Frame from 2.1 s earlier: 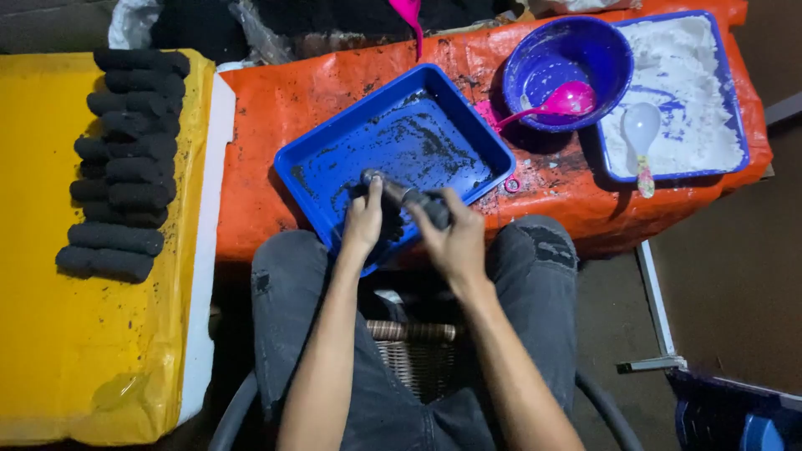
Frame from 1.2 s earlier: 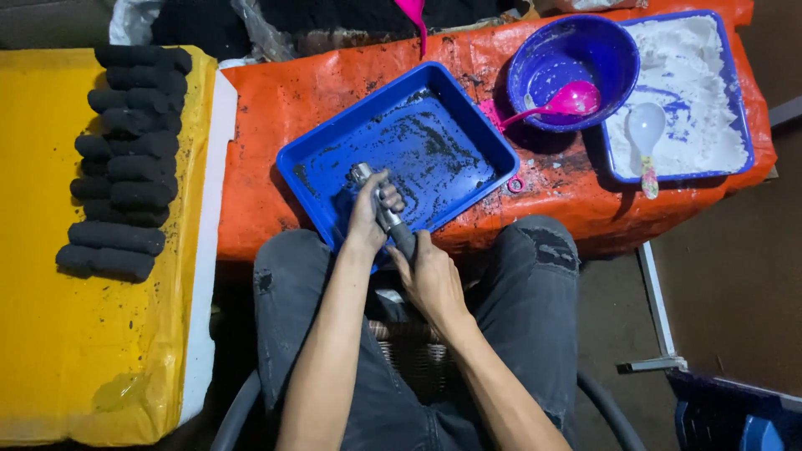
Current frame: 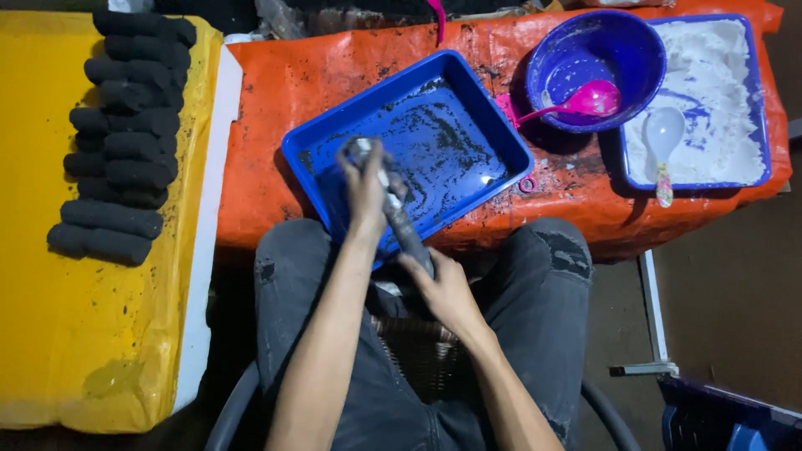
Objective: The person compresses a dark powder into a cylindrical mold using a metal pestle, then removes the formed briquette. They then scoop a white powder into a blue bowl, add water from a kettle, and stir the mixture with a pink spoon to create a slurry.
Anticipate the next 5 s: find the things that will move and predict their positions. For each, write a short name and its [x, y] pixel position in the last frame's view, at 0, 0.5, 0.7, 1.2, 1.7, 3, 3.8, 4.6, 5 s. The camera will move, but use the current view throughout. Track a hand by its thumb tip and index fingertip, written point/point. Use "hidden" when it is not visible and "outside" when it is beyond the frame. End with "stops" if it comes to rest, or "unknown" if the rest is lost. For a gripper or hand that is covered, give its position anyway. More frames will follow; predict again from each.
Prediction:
metal tube mold: [373, 175] [362, 184] [368, 187] [375, 190] [396, 172] [385, 176] [308, 154] [349, 171] [343, 169]
dark pestle rod: [409, 238] [472, 201] [461, 200] [452, 204] [463, 178] hidden [390, 174] stops
left hand: [380, 142]/[358, 141] [334, 145]/[363, 154] [341, 149]/[367, 157] [351, 154]/[357, 162] [429, 174]/[389, 154] [400, 206]/[374, 160] [328, 164]/[304, 151] [364, 182]/[343, 154] [360, 181]/[338, 153]
right hand: [399, 257]/[412, 275] [472, 230]/[468, 254] [461, 231]/[460, 256] [445, 230]/[451, 255] [450, 207]/[461, 223] [389, 200]/[394, 195] [344, 179]/[353, 145] [350, 261]/[356, 241] [346, 270]/[355, 263]

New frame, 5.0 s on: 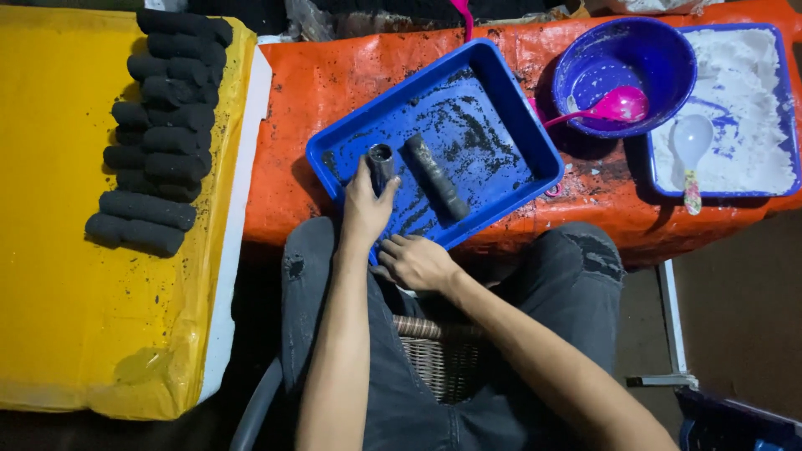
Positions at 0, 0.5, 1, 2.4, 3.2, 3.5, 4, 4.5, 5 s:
metal tube mold: [381, 168] [378, 157] [395, 162] [409, 184] [410, 181] [404, 189] [407, 187] [406, 191] [400, 195]
dark pestle rod: [437, 178] [437, 178] [437, 178] [433, 173] [456, 130] [426, 160] [407, 170] [406, 173] [397, 183]
left hand: [397, 180]/[377, 152] [393, 170]/[375, 149] [410, 178]/[386, 151] [421, 194]/[403, 170] stops
right hand: [378, 267]/[386, 262] [390, 278]/[383, 254] [425, 168]/[425, 201] [450, 221]/[458, 176] [473, 142]/[471, 126] [444, 164]/[439, 147] [422, 172]/[429, 155] [419, 169]/[423, 151] [399, 174]/[410, 154]

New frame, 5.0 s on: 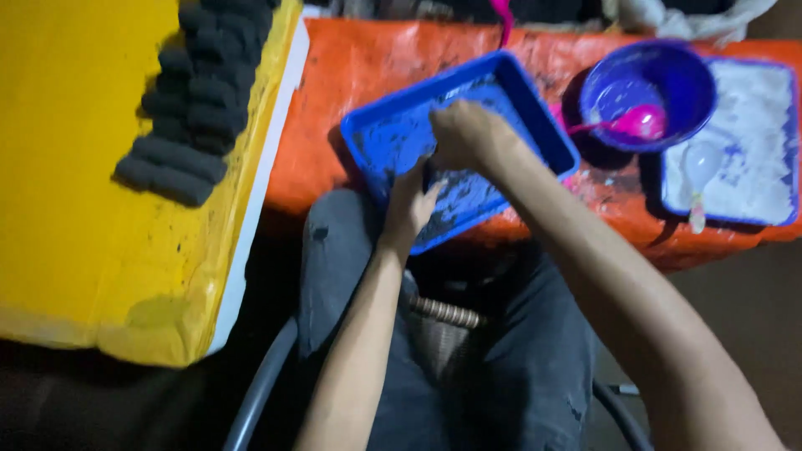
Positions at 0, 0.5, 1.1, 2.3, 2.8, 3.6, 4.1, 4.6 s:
metal tube mold: [427, 177] [429, 176] [428, 178] [430, 171] [445, 176] [462, 171] [437, 161] [467, 174]
dark pestle rod: [432, 162] hidden hidden [462, 218] [465, 228] [476, 227] [462, 219] [476, 235]
left hand: [447, 176]/[435, 155] [450, 173]/[437, 158] [449, 175]/[433, 163] [434, 140]/[438, 157] [468, 157]/[458, 163] [486, 163]/[481, 173] [445, 135]/[441, 143] [481, 159]/[482, 170]
right hand: [433, 155]/[445, 137] [429, 155]/[443, 136] [433, 148]/[445, 135] [457, 232]/[473, 225] [458, 234]/[466, 254] [460, 215]/[462, 221] [455, 231]/[460, 234] [478, 209]/[468, 234]

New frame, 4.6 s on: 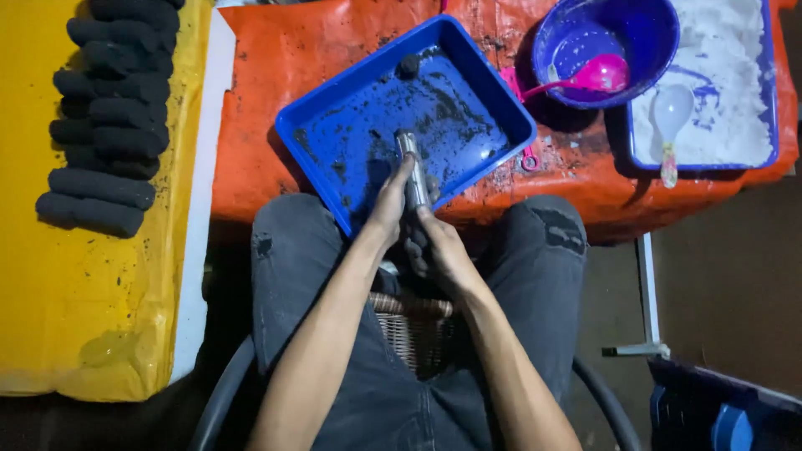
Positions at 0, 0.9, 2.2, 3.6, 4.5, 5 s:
metal tube mold: [411, 170] [394, 181] [365, 131] [372, 73] stops
dark pestle rod: [422, 234] [412, 233] [411, 198] [475, 95] stops
blue plastic tray: [405, 128] [405, 128] [405, 128] [405, 128] [416, 108] [413, 105]
left hand: [418, 155]/[426, 165] [389, 140]/[389, 137] [368, 106]/[349, 105] [415, 190]/[393, 158] [387, 195]/[407, 168] [371, 166]/[389, 144]
right hand: [419, 207]/[412, 235] [391, 225]/[399, 228] [421, 231]/[426, 252] [402, 92]/[400, 51] [460, 85]/[455, 116] [409, 105]/[414, 122]

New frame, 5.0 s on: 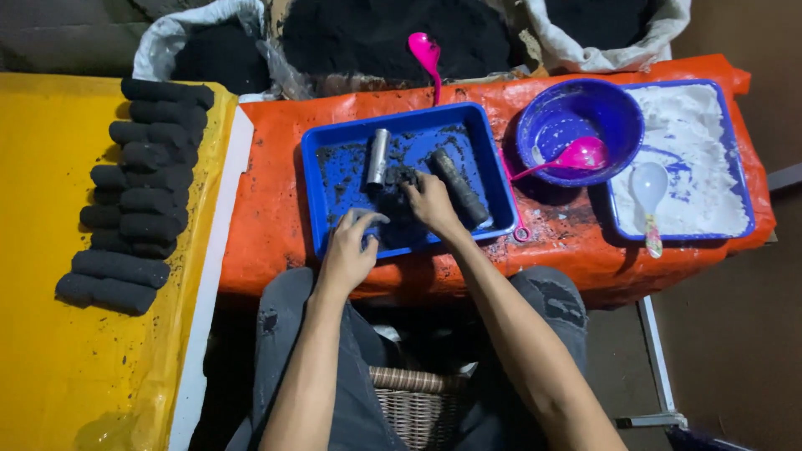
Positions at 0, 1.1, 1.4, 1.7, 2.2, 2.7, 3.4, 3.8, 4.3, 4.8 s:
blue plastic tray: [409, 182] [409, 179] [408, 182] [409, 183] [412, 183] [414, 185] [375, 161] [380, 163] stops
round blue-purple bowl: [580, 132] [580, 132] [580, 132] [580, 132] [580, 132] [580, 132] [578, 150] [529, 181] [526, 182] [484, 180]
pink spoon with white residue: [571, 157] [571, 157] [571, 157] [571, 157] [571, 157] [571, 157] [574, 175] [535, 198] [530, 198] [493, 196]
left hand: [370, 240]/[387, 219] [362, 215]/[357, 198] [353, 210]/[353, 191] [374, 219]/[366, 198] [391, 222]/[386, 223] [420, 231]/[412, 211] [345, 227]/[355, 212] [368, 218]/[373, 198] [444, 232]/[457, 220] [422, 209]/[408, 190]
right hand: [405, 179]/[411, 194] [378, 214]/[369, 205] [429, 190]/[422, 170] [374, 244]/[367, 225] [428, 178]/[431, 187] [605, 150]/[620, 138] [629, 178]/[613, 182] [590, 187]/[592, 195] [562, 197]/[579, 210] [532, 205]/[534, 194]

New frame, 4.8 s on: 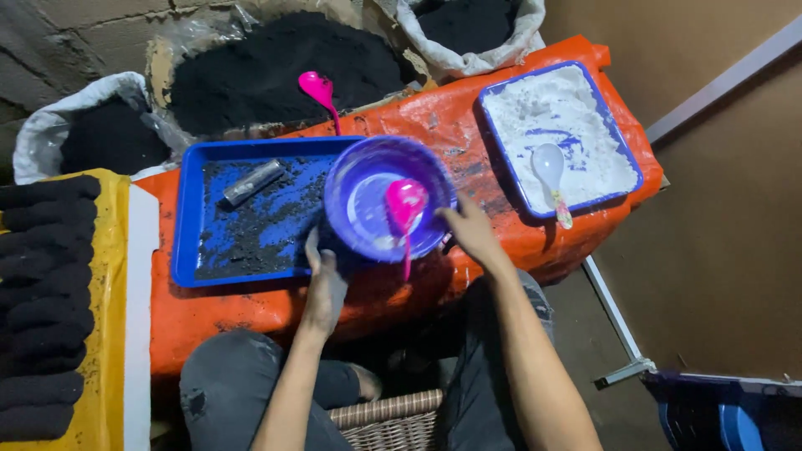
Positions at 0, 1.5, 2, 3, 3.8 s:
round blue-purple bowl: [390, 198] [320, 228] stops
pink spoon with white residue: [406, 209] [351, 229] stops
white spoon with patterned handle: [550, 174] [550, 174] [553, 175] [609, 192] [579, 178]
left hand: [327, 243]/[315, 227] [275, 242]/[255, 246] [283, 238]/[260, 245] [274, 241]/[250, 245] [275, 241]/[253, 241]
right hand: [437, 211]/[438, 199] [507, 188]/[529, 186] [560, 214]/[572, 215] [702, 211]/[667, 190] [648, 205]/[628, 183]

